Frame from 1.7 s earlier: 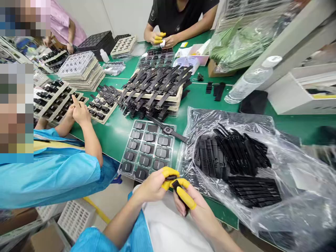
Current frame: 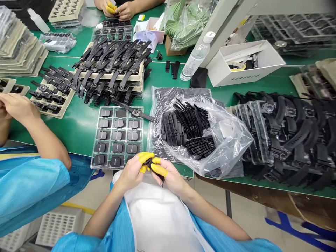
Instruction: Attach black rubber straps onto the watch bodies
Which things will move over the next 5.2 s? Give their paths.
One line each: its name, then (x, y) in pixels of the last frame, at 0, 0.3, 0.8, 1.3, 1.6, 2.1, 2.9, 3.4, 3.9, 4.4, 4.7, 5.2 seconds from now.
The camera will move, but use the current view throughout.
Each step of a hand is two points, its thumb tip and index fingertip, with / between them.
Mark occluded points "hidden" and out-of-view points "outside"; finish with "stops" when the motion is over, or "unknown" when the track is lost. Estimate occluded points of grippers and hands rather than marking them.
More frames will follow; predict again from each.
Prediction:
black square watch body: (148, 162) (147, 161) (147, 163) (140, 164) (101, 147) (146, 163) (138, 158) (133, 155) (112, 120) (123, 111) stops
long black rubber strap: (158, 172) (157, 173) (159, 173) (157, 167) (125, 152) hidden hidden (125, 157) (98, 118) (102, 113) (105, 110) (109, 105)
black rubber buckle strap: hidden hidden hidden (164, 183) (154, 173) (156, 176) (158, 174) (147, 161) (131, 129) (134, 116) stops
long black rubber strap: hidden hidden hidden hidden hidden hidden hidden hidden hidden hidden (203, 134) (227, 151)
left hand: (142, 166)/(154, 156) (143, 165)/(153, 155) (145, 169)/(153, 159) (146, 167)/(146, 161) (107, 148)/(107, 145) (138, 166)/(153, 155) (146, 170)/(154, 158) (125, 159)/(135, 149) (107, 121)/(113, 122) (113, 108)/(116, 108) (109, 111)/(107, 110) (105, 113)/(105, 113)
right hand: (151, 164)/(153, 173) (151, 164)/(151, 170) (152, 162)/(153, 170) (152, 163)/(150, 168) (146, 170)/(148, 174) (146, 166)/(148, 172) (150, 165)/(150, 169) (148, 167)/(147, 166) (206, 132)/(203, 127) (200, 134)/(199, 128) (200, 134)/(203, 132) (229, 138)/(221, 147)

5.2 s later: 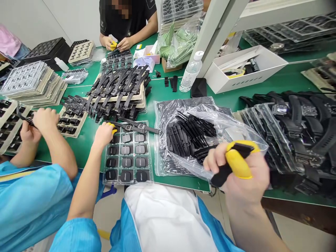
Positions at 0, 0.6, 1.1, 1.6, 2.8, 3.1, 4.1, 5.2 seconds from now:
black square watch body: hidden (151, 170) (152, 171) (152, 172) (111, 160) (145, 169) (153, 175) (141, 169)
long black rubber strap: (231, 162) (159, 182) (161, 181) (163, 182) (129, 170) (154, 190) (157, 192) hidden
black rubber buckle strap: hidden hidden hidden hidden (164, 188) (160, 181) (165, 186) (155, 175)
left hand: (114, 130)/(114, 129) (147, 174)/(158, 164) (148, 174)/(158, 166) (150, 178)/(157, 165) (112, 157)/(110, 158) (145, 171)/(148, 162) (148, 180)/(158, 169) (134, 172)/(142, 161)
right hand: (229, 148)/(225, 157) (152, 177)/(153, 180) (155, 176)/(157, 181) (156, 174)/(158, 181) (154, 184)/(153, 187) (153, 178)/(153, 178) (157, 180)/(158, 183) (154, 180)/(153, 178)

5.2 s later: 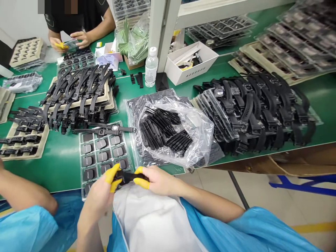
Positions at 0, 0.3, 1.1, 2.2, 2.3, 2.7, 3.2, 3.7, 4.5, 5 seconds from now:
black square watch body: (120, 175) (104, 171) (85, 137) stops
black square watch body: hidden hidden hidden (115, 157) (121, 162) (128, 173) (129, 171) (131, 172) (85, 174) (130, 173)
black rubber buckle strap: (135, 176) (126, 171) (99, 136) stops
long black rubber strap: hidden hidden (167, 124) (144, 165) (137, 175) (137, 183) (139, 179) (141, 177) (108, 177) (138, 189)
left hand: (114, 180)/(120, 166) (96, 173)/(103, 169) (77, 136)/(77, 136) (118, 160)/(117, 156) (124, 166)/(124, 158) (127, 176)/(133, 164) (128, 175)/(132, 163) (131, 178)/(135, 164) (92, 174)/(91, 170) (127, 178)/(132, 164)
right hand: (135, 182)/(134, 180) (142, 170)/(140, 166) (164, 124)/(164, 118) (146, 166)/(144, 165) (137, 174)/(134, 174) (132, 179)/(132, 184) (134, 173)/(136, 180) (135, 172)/(138, 180) (133, 182)/(136, 184) (133, 177)/(136, 182)

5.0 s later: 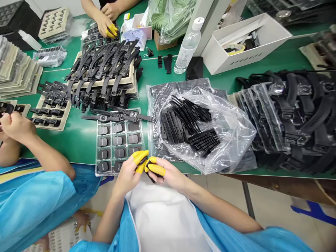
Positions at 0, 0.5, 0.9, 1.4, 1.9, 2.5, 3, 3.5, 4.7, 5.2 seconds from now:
black square watch body: (142, 160) (146, 162) (147, 163) hidden hidden (123, 158) (131, 126) stops
black square watch body: hidden hidden hidden hidden hidden hidden hidden hidden (133, 155) (142, 160)
long black rubber strap: (150, 177) (149, 177) (150, 178) (147, 183) (147, 182) hidden hidden (117, 121) stops
black rubber buckle strap: (156, 172) (157, 172) (157, 170) hidden hidden (148, 161) (146, 129) stops
long black rubber strap: hidden hidden hidden hidden hidden hidden hidden (194, 117) (198, 133) (153, 177)
left hand: (139, 165)/(147, 152) (141, 167)/(151, 154) (145, 169)/(153, 155) (146, 172)/(155, 160) (144, 173)/(155, 158) (117, 159)/(128, 154) (120, 125)/(125, 124) (118, 125)/(117, 124) (135, 157)/(136, 153) (140, 164)/(149, 153)
right hand: (148, 165)/(149, 171) (149, 165)/(152, 170) (150, 163)/(152, 167) (149, 166)/(153, 171) (150, 165)/(153, 172) (154, 167)/(153, 165) (188, 118)/(188, 112) (189, 116)/(188, 113) (193, 132)/(189, 133) (147, 170)/(147, 173)

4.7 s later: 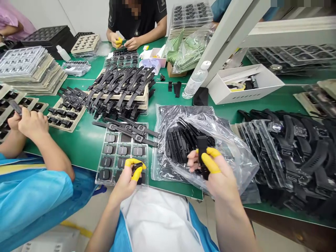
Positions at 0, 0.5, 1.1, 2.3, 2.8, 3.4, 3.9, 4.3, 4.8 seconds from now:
black square watch body: (137, 167) (146, 174) (150, 176) (118, 162) (147, 176) (148, 179) (150, 180) (150, 180) (128, 167)
long black rubber strap: (203, 155) (157, 193) (160, 189) (133, 173) (150, 194) (150, 195) (149, 195) hidden hidden
black rubber buckle strap: hidden hidden hidden (154, 187) (157, 186) (159, 191) (160, 191) (159, 188) (147, 175)
left hand: (139, 169)/(140, 164) (143, 177)/(154, 167) (146, 180)/(155, 168) (117, 160)/(110, 159) (141, 179)/(151, 169) (139, 183)/(153, 171) (145, 186)/(155, 172) (147, 189)/(157, 173) (115, 167)/(121, 168)
right hand: (199, 153)/(195, 154) (151, 184)/(149, 187) (154, 178)/(154, 182) (145, 185)/(147, 191) (147, 181)/(148, 184) (147, 184)/(150, 189) (151, 181)/(153, 187) (150, 182)/(152, 188) (155, 183)/(156, 183)

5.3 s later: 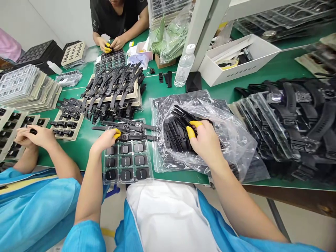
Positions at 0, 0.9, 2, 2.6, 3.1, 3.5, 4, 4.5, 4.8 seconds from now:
black square watch body: hidden hidden (148, 171) (150, 170) (147, 170) (139, 173) (147, 170) (150, 173) (150, 172)
long black rubber strap: hidden (199, 126) (160, 184) (161, 181) (161, 178) (154, 180) (154, 185) stops
black rubber buckle strap: hidden hidden hidden hidden hidden (168, 192) (160, 181) (162, 184) (162, 183)
left hand: (116, 135)/(120, 136) (111, 142)/(112, 140) (146, 174)/(154, 164) (149, 177)/(154, 163) (148, 176)/(150, 163) (140, 174)/(138, 169) (144, 173)/(149, 161) (145, 177)/(155, 165) (145, 176)/(155, 164)
right hand: (189, 127)/(187, 122) (198, 124)/(194, 122) (151, 174)/(154, 180) (154, 171)/(158, 178) (155, 170)/(156, 177) (151, 177)/(154, 187) (152, 175)/(153, 178) (153, 180)/(156, 182) (153, 177)/(155, 181)

